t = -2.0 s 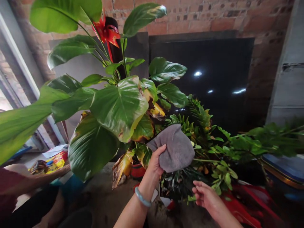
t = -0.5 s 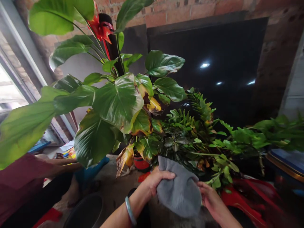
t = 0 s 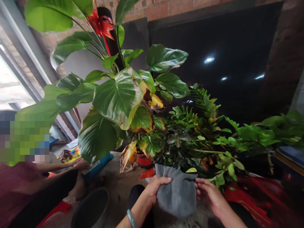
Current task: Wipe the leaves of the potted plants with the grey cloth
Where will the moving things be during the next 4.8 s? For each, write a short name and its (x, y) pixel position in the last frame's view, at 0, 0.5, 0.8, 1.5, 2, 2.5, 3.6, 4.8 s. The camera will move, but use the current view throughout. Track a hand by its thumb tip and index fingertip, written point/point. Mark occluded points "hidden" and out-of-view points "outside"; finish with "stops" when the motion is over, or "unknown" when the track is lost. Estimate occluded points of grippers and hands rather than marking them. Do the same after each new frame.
grey cloth: (177, 191) (167, 173) (160, 159) (155, 148) (155, 152) (167, 174) (187, 173) (188, 167)
left hand: (169, 176)/(169, 171) (160, 168)/(164, 167) (152, 154)/(154, 151) (150, 147)/(148, 146) (150, 151)/(148, 149) (159, 167)/(159, 166) (180, 162)/(177, 158) (177, 157)/(179, 157)
right hand: (195, 183)/(196, 180) (193, 184)/(194, 179) (202, 180)/(202, 176) (198, 183)/(197, 181) (199, 183)/(198, 180) (200, 182)/(199, 179) (202, 181)/(200, 182) (204, 181)/(204, 182)

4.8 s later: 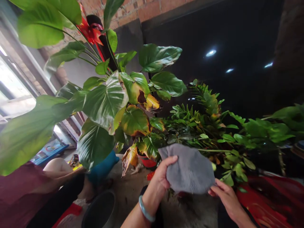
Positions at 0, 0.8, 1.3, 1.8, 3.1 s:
grey cloth: (189, 170) (184, 155) (166, 144) (163, 148) (159, 149)
left hand: (177, 159)/(179, 159) (178, 156)/(179, 156) (160, 148)/(161, 148) (156, 149)/(157, 147) (153, 155)/(153, 154)

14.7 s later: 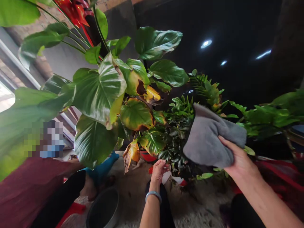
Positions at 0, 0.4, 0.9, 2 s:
grey cloth: (211, 139) (205, 176) (196, 185) (192, 180)
right hand: (213, 141)/(215, 137) (209, 169)/(208, 167) (202, 173)/(201, 174) (196, 171)/(196, 171)

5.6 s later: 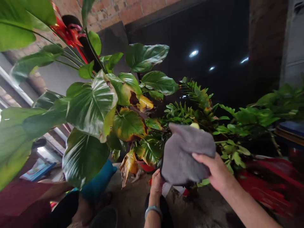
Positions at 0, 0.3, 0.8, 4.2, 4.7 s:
grey cloth: (185, 154) (199, 175) (205, 154) (161, 169) (160, 156)
right hand: (192, 154)/(192, 150) (201, 171)/(202, 171) (206, 158)/(207, 156) (165, 174)/(166, 168) (166, 159)/(170, 154)

